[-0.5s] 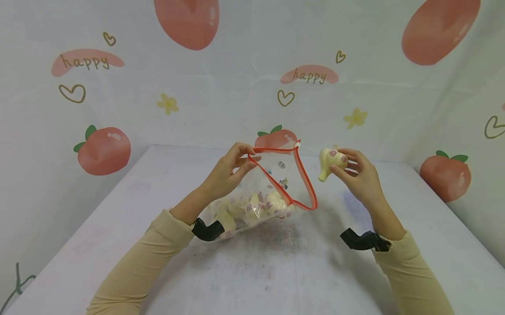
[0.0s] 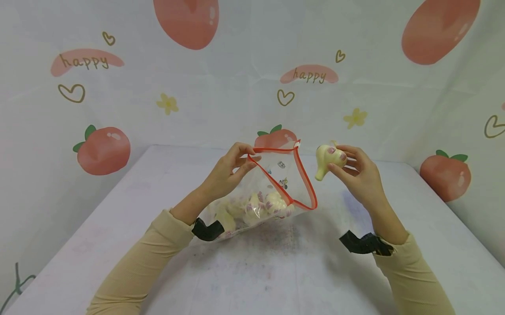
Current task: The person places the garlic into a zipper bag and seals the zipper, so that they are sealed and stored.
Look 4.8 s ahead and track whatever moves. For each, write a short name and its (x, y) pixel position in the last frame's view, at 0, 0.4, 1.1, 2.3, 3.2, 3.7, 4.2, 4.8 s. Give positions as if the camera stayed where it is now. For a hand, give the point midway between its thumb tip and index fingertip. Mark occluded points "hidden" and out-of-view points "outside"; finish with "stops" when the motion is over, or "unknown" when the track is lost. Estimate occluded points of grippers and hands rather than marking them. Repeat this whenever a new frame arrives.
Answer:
garlic bulb with purple marks: (330, 158) (328, 157) (319, 159) (298, 168) (286, 174) (282, 175) (275, 179) (261, 189)
right hand: (332, 157) (331, 157) (322, 161) (300, 170) (287, 174) (283, 175) (281, 175) (287, 178)

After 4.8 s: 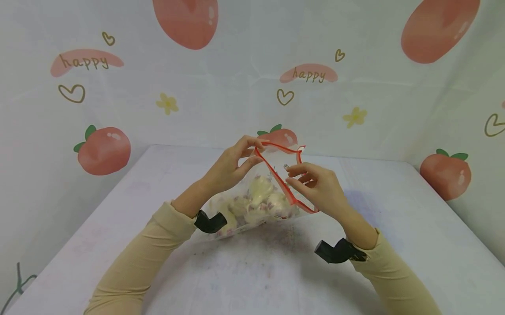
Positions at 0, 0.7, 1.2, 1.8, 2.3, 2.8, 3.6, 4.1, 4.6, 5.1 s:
clear zipper bag with red seal: (258, 193) (264, 197) (266, 199) (260, 198) (259, 201) (257, 198) (255, 202) (253, 202) stops
garlic bulb with purple marks: (261, 188) (264, 191) (267, 194) (266, 193) (267, 196) (267, 191) (268, 195) (267, 194) (267, 191) (266, 189)
left hand: (260, 156) (264, 161) (271, 170) (298, 228) (290, 230) (268, 228) (251, 239) (244, 237) stops
right hand: (287, 177) (304, 162) (302, 169) (308, 171) (312, 173) (314, 182) (318, 202) (316, 211) stops

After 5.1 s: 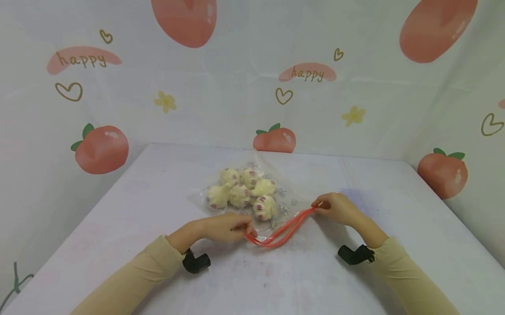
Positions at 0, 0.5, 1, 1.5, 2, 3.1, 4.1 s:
left hand: (242, 237) (256, 233) (280, 190) (302, 180) (307, 178) (306, 180) (302, 174)
right hand: (312, 211) (309, 198) (309, 194) (310, 189) (307, 187) (307, 187) (303, 197)

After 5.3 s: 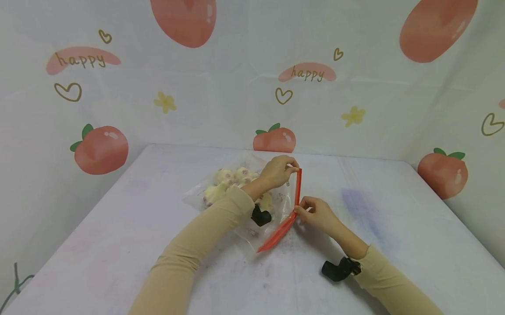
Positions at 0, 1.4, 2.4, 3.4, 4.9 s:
left hand: (297, 171) (294, 165) (291, 161) (287, 158) (283, 153)
right hand: (295, 212) (291, 220) (288, 226) (282, 235) (276, 245)

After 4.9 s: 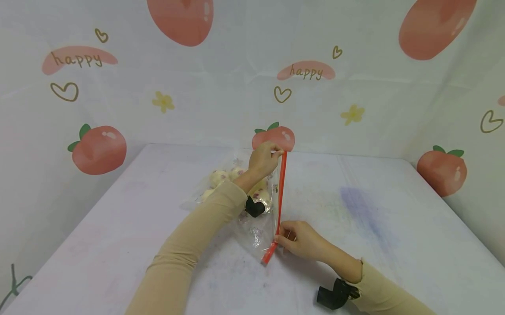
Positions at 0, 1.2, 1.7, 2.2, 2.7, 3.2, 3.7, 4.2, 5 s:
clear zipper bag with red seal: (245, 204) (244, 205) (244, 204) (243, 204) (242, 205) (253, 202) (253, 200) (257, 200) (269, 203)
garlic bulb with purple marks: hidden hidden hidden hidden hidden (255, 184) (257, 184) (262, 184) (273, 186)
left hand: (282, 152) (281, 151) (280, 150) (279, 150) (279, 151) (260, 152) (212, 171) (210, 190) (220, 194)
right hand: (275, 245) (273, 252) (271, 256) (271, 262) (279, 236) (285, 221) (297, 214) (304, 211) (313, 200)

